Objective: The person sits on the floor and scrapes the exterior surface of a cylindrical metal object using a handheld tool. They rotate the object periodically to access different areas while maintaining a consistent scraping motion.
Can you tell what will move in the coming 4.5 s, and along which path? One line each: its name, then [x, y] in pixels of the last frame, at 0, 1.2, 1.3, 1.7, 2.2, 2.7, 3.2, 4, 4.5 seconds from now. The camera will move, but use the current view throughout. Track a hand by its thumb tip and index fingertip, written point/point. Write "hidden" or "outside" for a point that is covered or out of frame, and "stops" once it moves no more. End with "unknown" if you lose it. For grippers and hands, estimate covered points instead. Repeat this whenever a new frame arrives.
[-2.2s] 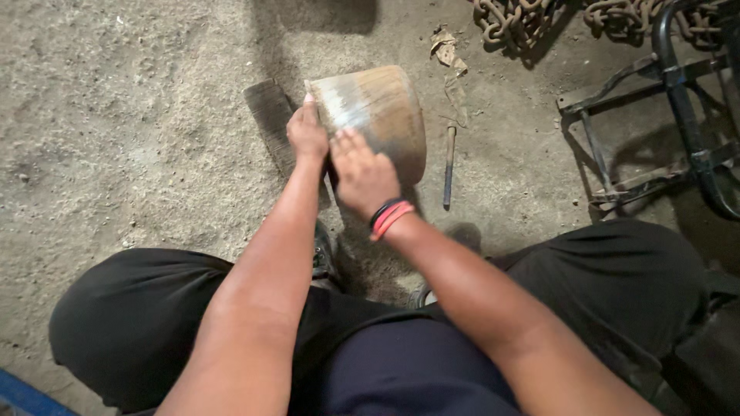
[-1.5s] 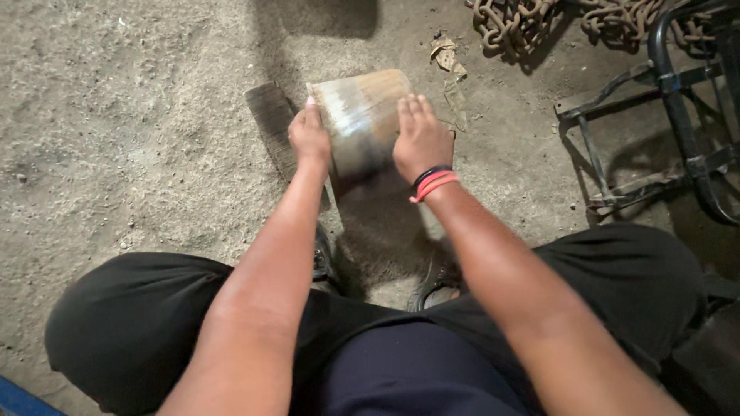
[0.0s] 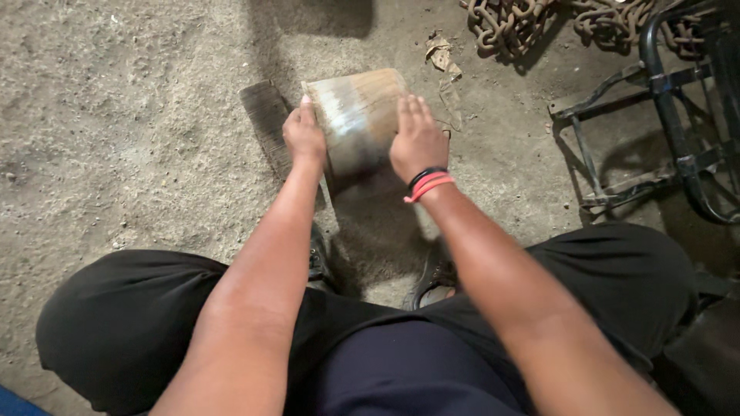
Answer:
right hand: [408, 129]/[406, 94] [357, 161]/[354, 135] [343, 171]/[338, 145] [361, 163]/[357, 133] [355, 159]/[356, 131] [357, 159]/[355, 131] [361, 157]/[359, 129] [383, 146]/[383, 116] [373, 154]/[368, 124]

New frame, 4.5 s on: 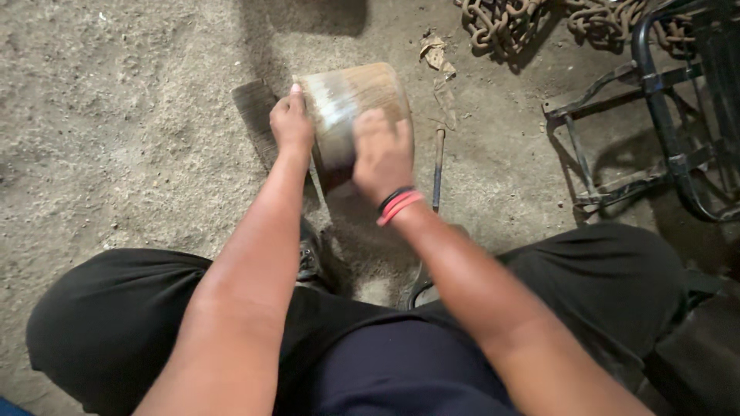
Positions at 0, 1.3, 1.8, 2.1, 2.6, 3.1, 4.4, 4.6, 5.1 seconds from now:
right hand: [364, 149]/[359, 119] [360, 149]/[353, 117] [368, 147]/[366, 115] [383, 147]/[383, 108] [381, 147]/[376, 114] [378, 143]/[374, 115] [356, 155]/[354, 124] [378, 141]/[376, 111] [370, 148]/[365, 120]

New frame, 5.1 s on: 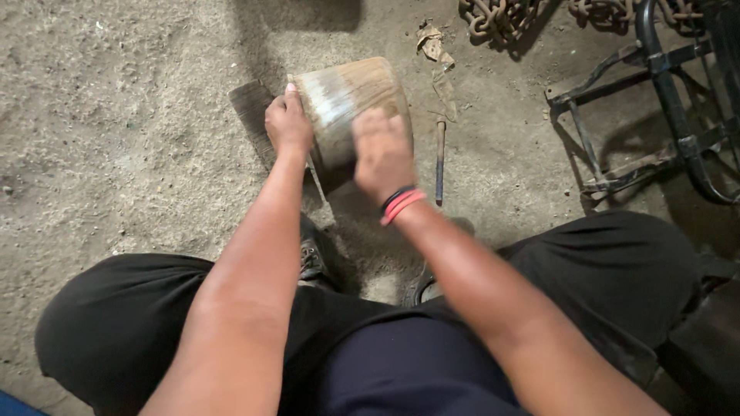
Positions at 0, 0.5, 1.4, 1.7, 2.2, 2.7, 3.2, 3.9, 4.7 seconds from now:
left hand: [290, 84]/[297, 110] [289, 84]/[297, 104] [290, 82]/[300, 104] [291, 82]/[299, 103] [291, 81]/[299, 104] [292, 83]/[298, 105] [292, 84]/[300, 107] [287, 92]/[308, 94] [289, 97]/[309, 120]
right hand: [365, 147]/[360, 119] [355, 155]/[348, 127] [339, 167]/[335, 140] [396, 124]/[399, 92] [391, 128]/[392, 94] [390, 131]/[388, 99] [372, 140]/[363, 105] [369, 142]/[368, 100] [336, 156]/[325, 126]

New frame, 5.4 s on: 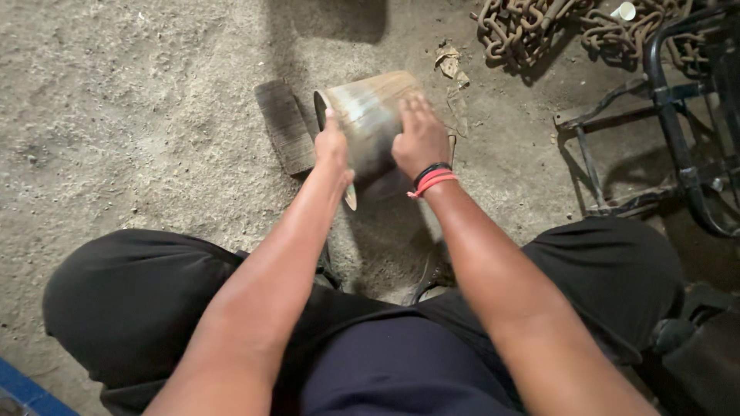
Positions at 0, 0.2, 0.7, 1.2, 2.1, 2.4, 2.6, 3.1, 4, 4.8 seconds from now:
left hand: [328, 113]/[341, 132] [314, 99]/[340, 111] [319, 109]/[342, 120] [319, 109]/[338, 125] [317, 110]/[329, 131] [316, 110]/[329, 129] [318, 108]/[328, 127] [319, 109]/[331, 125] [312, 108]/[331, 127] [314, 111]/[333, 131]
right hand: [403, 133]/[401, 101] [359, 153]/[351, 126] [378, 146]/[370, 121] [378, 142]/[377, 117] [402, 126]/[402, 102] [372, 151]/[363, 127] [397, 133]/[394, 108] [392, 130]/[392, 109] [404, 121]/[400, 105] [383, 139]/[376, 124]

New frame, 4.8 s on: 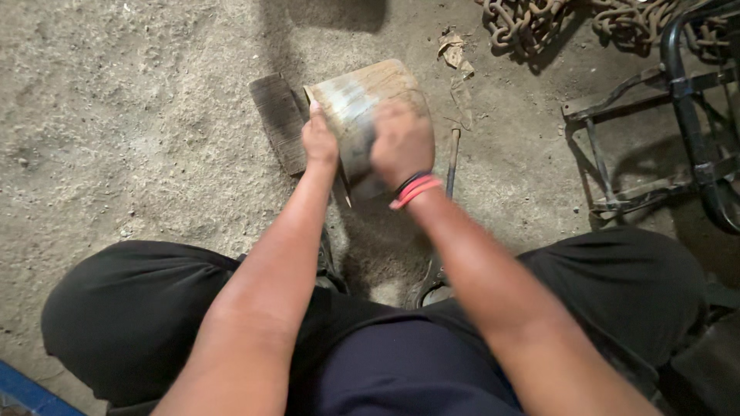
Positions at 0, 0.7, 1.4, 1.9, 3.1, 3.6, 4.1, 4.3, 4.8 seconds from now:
left hand: [314, 104]/[333, 124] [318, 104]/[336, 124] [313, 108]/[339, 118] [314, 107]/[337, 118] [314, 105]/[335, 114] [316, 105]/[336, 120] [313, 102]/[334, 115] [312, 100]/[337, 114] [316, 98]/[336, 108]
right hand: [385, 135]/[378, 118] [410, 114]/[410, 89] [351, 152]/[345, 132] [348, 154]/[344, 134] [408, 113]/[403, 89] [406, 112]/[402, 93] [398, 122]/[390, 95] [363, 145]/[359, 121] [387, 136]/[379, 112]

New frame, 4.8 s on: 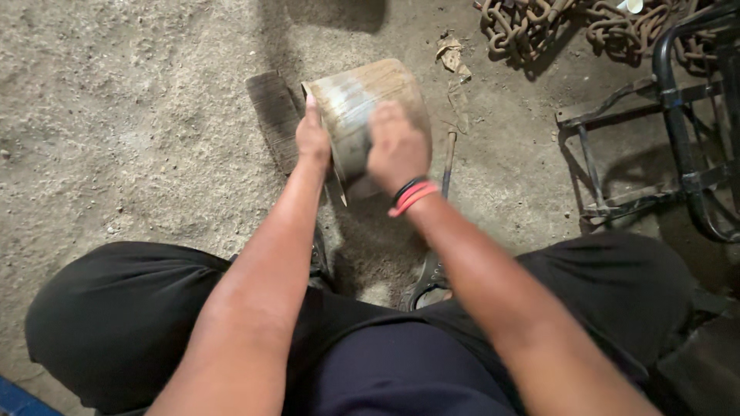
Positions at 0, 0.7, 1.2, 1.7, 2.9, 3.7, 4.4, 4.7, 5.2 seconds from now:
right hand: [381, 137]/[373, 114] [336, 137]/[325, 111] [333, 120]/[316, 73] [346, 157]/[334, 120] [356, 186]/[329, 154] [361, 167]/[341, 145] [362, 175]/[339, 147] [340, 130]/[328, 105] [351, 161]/[340, 135]

